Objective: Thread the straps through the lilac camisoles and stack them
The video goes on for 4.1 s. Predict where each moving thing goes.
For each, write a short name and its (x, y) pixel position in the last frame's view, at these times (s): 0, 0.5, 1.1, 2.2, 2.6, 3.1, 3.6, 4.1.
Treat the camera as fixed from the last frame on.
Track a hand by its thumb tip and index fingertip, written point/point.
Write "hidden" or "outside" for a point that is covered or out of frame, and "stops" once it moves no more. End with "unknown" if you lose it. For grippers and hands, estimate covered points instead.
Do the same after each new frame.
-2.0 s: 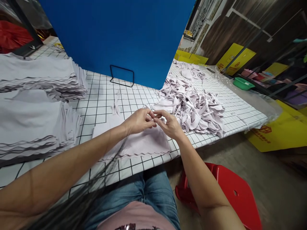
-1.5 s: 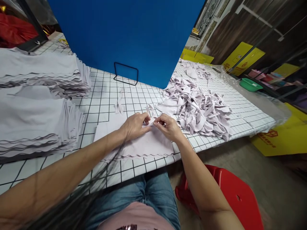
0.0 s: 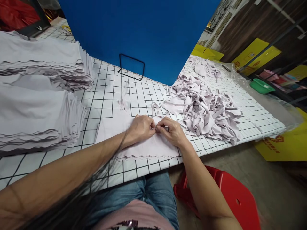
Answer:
lilac camisole: (141, 142) (141, 142) (141, 142) (144, 139) (144, 140) (142, 139) (134, 138) (133, 137)
left hand: (155, 129)/(154, 131) (154, 129)/(153, 131) (155, 129)/(153, 131) (158, 126)/(155, 129) (158, 126)/(156, 129) (162, 130)/(162, 119) (130, 128)/(135, 121) (128, 132)/(134, 122)
right hand: (159, 127)/(157, 129) (159, 127)/(157, 129) (162, 126)/(160, 130) (157, 106)/(161, 106) (176, 91)/(177, 103) (154, 103)/(158, 103) (121, 105)/(129, 108) (124, 99)/(126, 101)

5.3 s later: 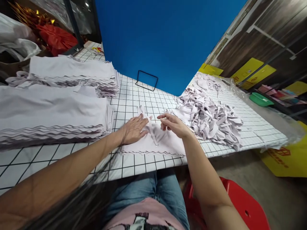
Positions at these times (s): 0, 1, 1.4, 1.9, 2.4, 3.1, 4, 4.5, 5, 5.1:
left hand: (148, 131)/(150, 119) (151, 127)/(151, 124) (148, 124)/(149, 126) (146, 123)/(147, 125) (148, 129)/(147, 127) (146, 128)/(145, 130) (148, 128)/(147, 128) (152, 134)/(156, 128) (153, 140)/(157, 126) (152, 141)/(157, 127)
right hand: (160, 120)/(157, 120) (152, 118)/(156, 123) (148, 117)/(153, 123) (150, 117)/(149, 112) (150, 122)/(150, 123) (148, 125)/(147, 127) (156, 116)/(153, 124) (139, 101)/(145, 100) (156, 120)/(154, 111) (165, 128)/(162, 119)

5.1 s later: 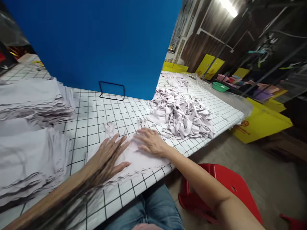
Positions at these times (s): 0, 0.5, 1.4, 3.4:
lilac camisole: hidden (167, 108) (144, 143) (113, 175)
left hand: (127, 161)/(130, 142) (151, 129)/(146, 115) (128, 135)/(126, 140) unknown
right hand: (138, 142)/(134, 132) (171, 95)/(168, 102) (168, 111)/(169, 117) (126, 163)/(128, 163)

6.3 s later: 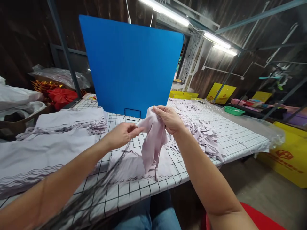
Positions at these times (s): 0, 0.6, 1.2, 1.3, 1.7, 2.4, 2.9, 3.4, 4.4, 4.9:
lilac camisole: (153, 139) (150, 140) (158, 140) (147, 146) (144, 148) (105, 110) (146, 139) (146, 123) (121, 106) (134, 117)
left hand: (143, 131)/(139, 137) (145, 112)/(141, 117) (150, 124)/(149, 123) (149, 119)/(150, 119) (151, 113)/(153, 112) (107, 70)/(117, 73) (128, 94)/(129, 94) (148, 157)/(145, 146) (137, 93)/(135, 98) (136, 76)/(135, 83)
right hand: (152, 106)/(152, 111) (157, 108)/(159, 112) (167, 111)/(167, 114) (178, 110)/(170, 112) (155, 117)/(146, 112) (146, 138)/(143, 133) (136, 101)/(140, 104) unknown

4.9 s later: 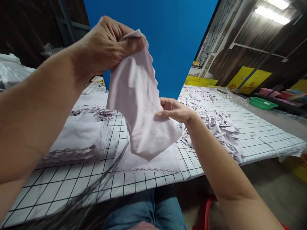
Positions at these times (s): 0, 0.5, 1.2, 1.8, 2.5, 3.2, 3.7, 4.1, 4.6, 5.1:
lilac camisole: (141, 105) (134, 96) (147, 142) (148, 152) (146, 153) (151, 155) (149, 154) stops
left hand: (147, 43)/(146, 57) (131, 64)/(127, 62) (122, 142)/(124, 145) (117, 164)/(119, 166) (122, 142)/(121, 145) (170, 145)/(172, 141) (168, 144)/(170, 142) stops
right hand: (158, 117)/(153, 111) (167, 107)/(167, 108) (179, 146)/(175, 146) (182, 169)/(178, 166) (169, 165)/(165, 152) (166, 117)/(167, 120) (174, 120)/(175, 118) (176, 143)/(175, 144) (175, 148)/(175, 152) (182, 152)/(178, 154)

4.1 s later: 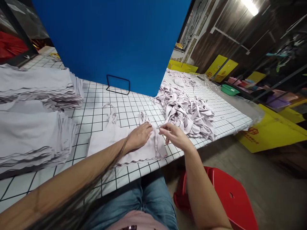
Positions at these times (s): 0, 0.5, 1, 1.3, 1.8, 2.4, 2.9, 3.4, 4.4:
left hand: (152, 133)/(154, 132) (152, 132)/(154, 131) (152, 131)/(154, 130) (156, 131)/(157, 128) (153, 127)/(152, 130) (147, 125)/(147, 129) (144, 135)/(141, 136) (143, 135)/(141, 138) (144, 136)/(143, 139)
right hand: (159, 130)/(159, 131) (159, 136)/(159, 140) (166, 140)/(162, 142) (158, 120)/(156, 122) (154, 120)/(153, 122) (148, 124)/(146, 122) (147, 130)/(146, 131) (146, 132)/(143, 133) (146, 134)/(148, 137)

